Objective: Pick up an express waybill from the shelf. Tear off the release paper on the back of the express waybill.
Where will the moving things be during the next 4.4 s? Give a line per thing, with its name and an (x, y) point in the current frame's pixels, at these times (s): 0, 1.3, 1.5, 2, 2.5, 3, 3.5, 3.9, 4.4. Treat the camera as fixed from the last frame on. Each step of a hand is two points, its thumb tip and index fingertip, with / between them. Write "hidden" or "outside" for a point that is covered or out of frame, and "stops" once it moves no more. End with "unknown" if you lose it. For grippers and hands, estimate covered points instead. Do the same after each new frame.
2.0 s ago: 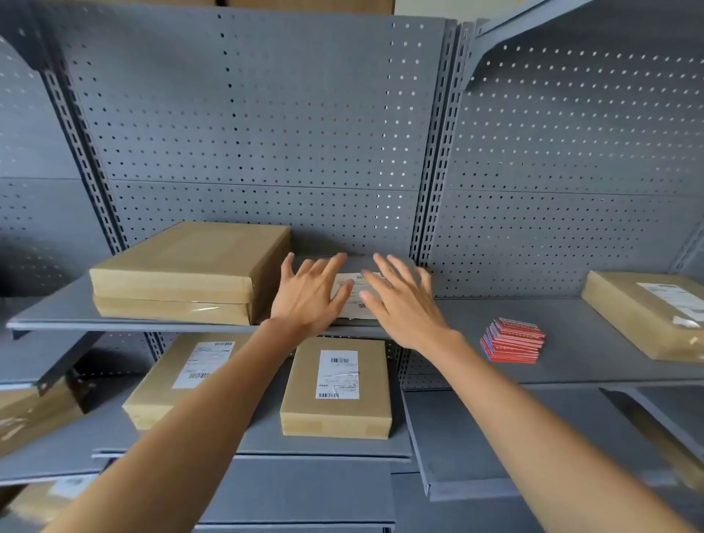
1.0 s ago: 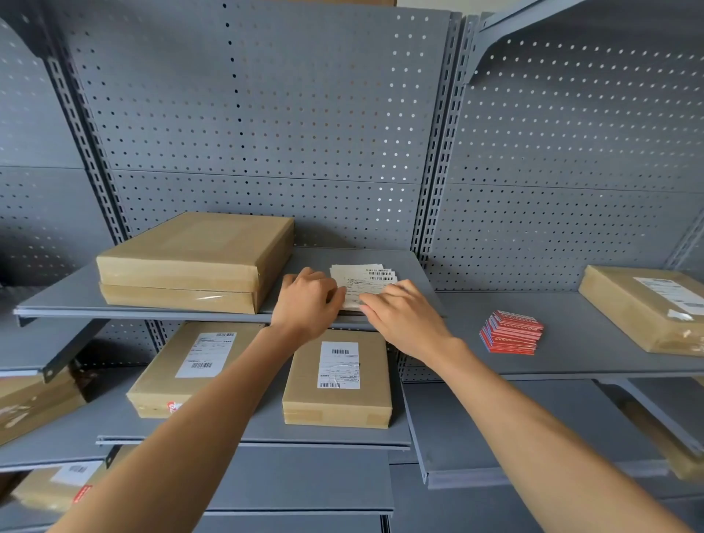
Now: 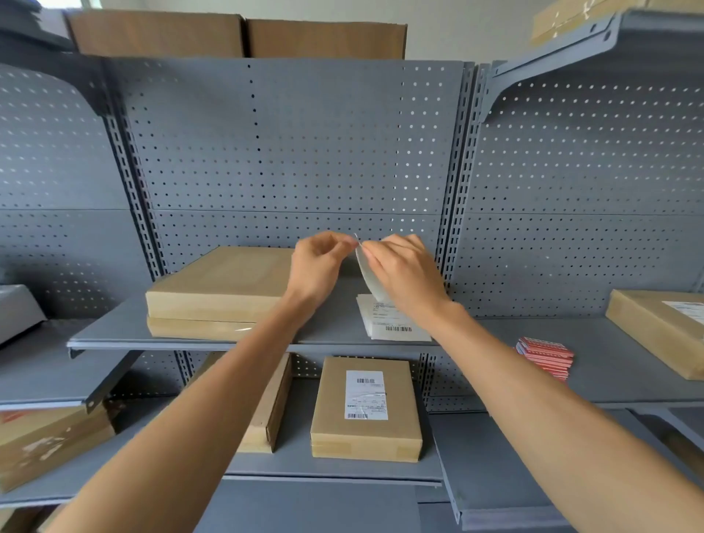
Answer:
printed white express waybill: (372, 276) (209, 178) (210, 170) (210, 173) (226, 189) (255, 176) (270, 183) (272, 174) (288, 186)
translucent white release paper: hidden hidden hidden hidden (186, 202) (196, 184) (189, 190) (174, 193) (124, 239)
left hand: (351, 241)/(358, 249) (205, 197)/(205, 199) (213, 199)/(215, 204) (216, 202)/(220, 206) (211, 205)/(215, 211) (203, 199)/(208, 208) (175, 206)/(181, 210) (148, 211)/(156, 212) (127, 219)/(127, 230)
right hand: (373, 248)/(372, 255) (217, 202)/(221, 192) (211, 193)/(219, 191) (219, 196)/(217, 195) (247, 185)/(244, 194) (286, 165)/(280, 172) (308, 165)/(304, 171) (318, 166)/(312, 175) (310, 177)/(304, 182)

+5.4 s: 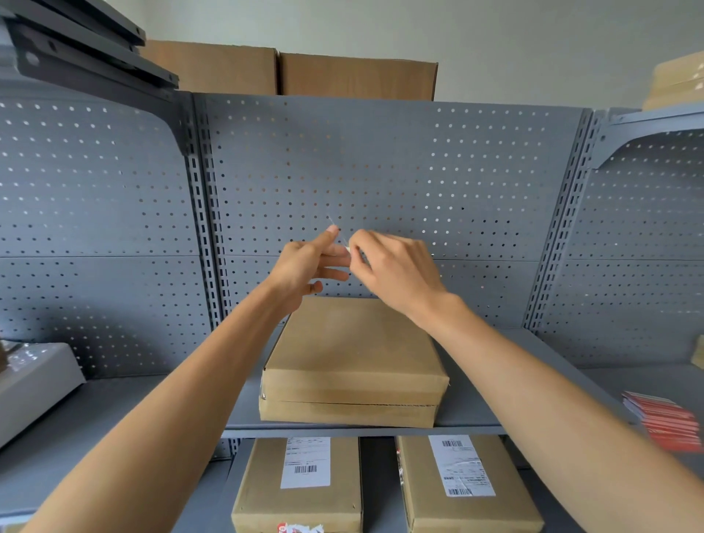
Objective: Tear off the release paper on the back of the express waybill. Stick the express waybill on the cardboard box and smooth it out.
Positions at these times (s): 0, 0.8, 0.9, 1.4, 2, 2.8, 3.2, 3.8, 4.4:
printed white express waybill: (349, 252) (345, 231) (347, 233) (351, 242) (353, 291) (353, 329) (353, 332) (355, 336) (356, 340)
left hand: (337, 228)/(347, 258) (324, 239)/(337, 243) (326, 240)/(338, 247) (315, 240)/(320, 251) (319, 283)/(319, 296) (325, 322)/(319, 332) (328, 324)/(318, 332) (340, 281)/(329, 296) (333, 302)/(325, 298)
right hand: (360, 243)/(365, 252) (380, 223)/(375, 233) (378, 227)/(374, 239) (384, 235)/(380, 247) (387, 288)/(396, 299) (384, 323)/(395, 330) (387, 331)/(395, 331) (363, 290)/(387, 310) (374, 304)/(396, 308)

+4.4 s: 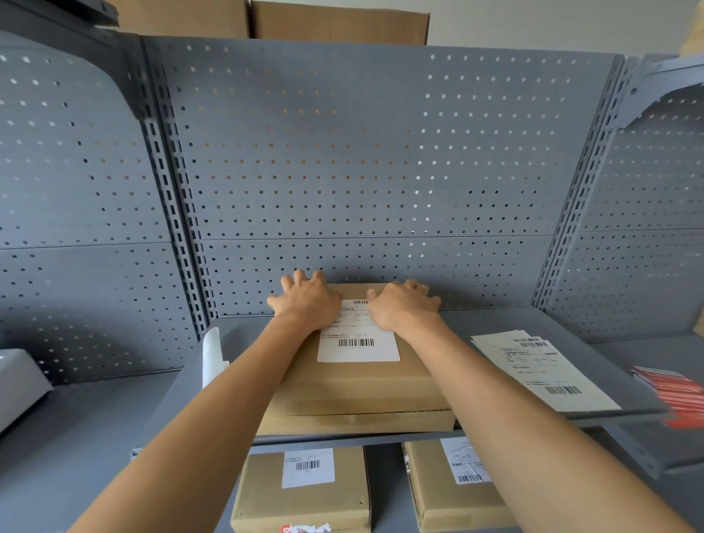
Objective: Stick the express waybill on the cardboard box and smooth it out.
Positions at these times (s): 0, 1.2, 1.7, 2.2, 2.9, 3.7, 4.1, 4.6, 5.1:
left hand: (331, 290)/(320, 285) (328, 301)/(319, 305) (321, 302)/(311, 319) (334, 310)/(308, 313) (347, 310)/(316, 327) (319, 320)/(317, 322) (352, 331)/(311, 330) (320, 329)/(309, 342) (354, 340)/(315, 331)
right hand: (376, 290)/(400, 293) (378, 301)/(389, 294) (394, 303)/(399, 296) (374, 310)/(393, 300) (373, 306)/(394, 304) (409, 322)/(396, 303) (358, 329)/(388, 318) (393, 326)/(386, 311) (365, 343)/(386, 312)

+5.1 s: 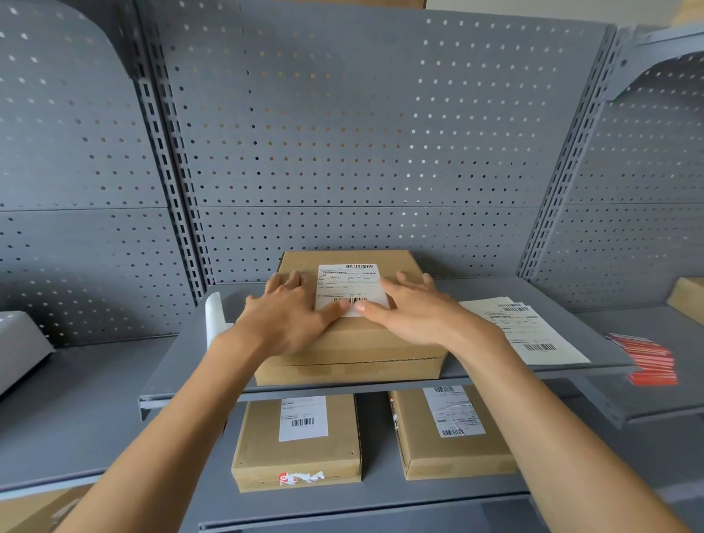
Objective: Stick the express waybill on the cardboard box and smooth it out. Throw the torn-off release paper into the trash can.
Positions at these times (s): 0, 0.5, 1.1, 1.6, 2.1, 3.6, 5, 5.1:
printed white express waybill: (351, 289) (352, 289) (355, 288) (358, 285) (351, 286) (283, 309) (283, 309) hidden
translucent white release paper: (216, 319) (216, 319) (216, 319) (216, 319) (216, 319) (198, 328) outside outside
left hand: (347, 298)/(310, 292) (322, 295)/(304, 311) (350, 266)/(351, 252) (346, 266)/(331, 267) (349, 286)/(323, 280) (127, 304)/(123, 296) outside outside
right hand: (358, 300)/(378, 274) (390, 298)/(387, 274) (358, 272)/(355, 256) (371, 269)/(381, 258) (360, 280)/(383, 269) (183, 323)/(200, 312) (5, 343)/outside outside

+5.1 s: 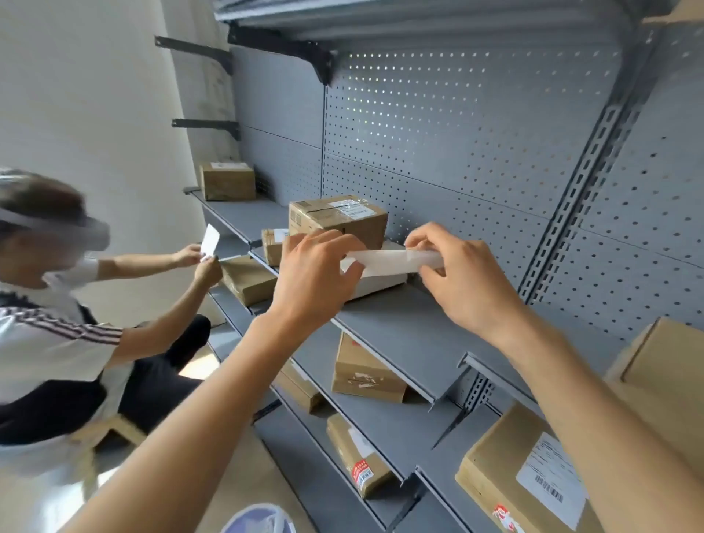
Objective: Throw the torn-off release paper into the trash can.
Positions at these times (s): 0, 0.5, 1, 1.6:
translucent white release paper: (392, 263) (232, 297) (218, 413) (247, 525)
left hand: (355, 264)/(362, 254) (206, 303)/(216, 286) (196, 423)/(202, 410) outside/(232, 519)
right hand: (428, 267)/(409, 250) (273, 292)/(254, 280) (244, 405)/(232, 400) (261, 521)/(253, 513)

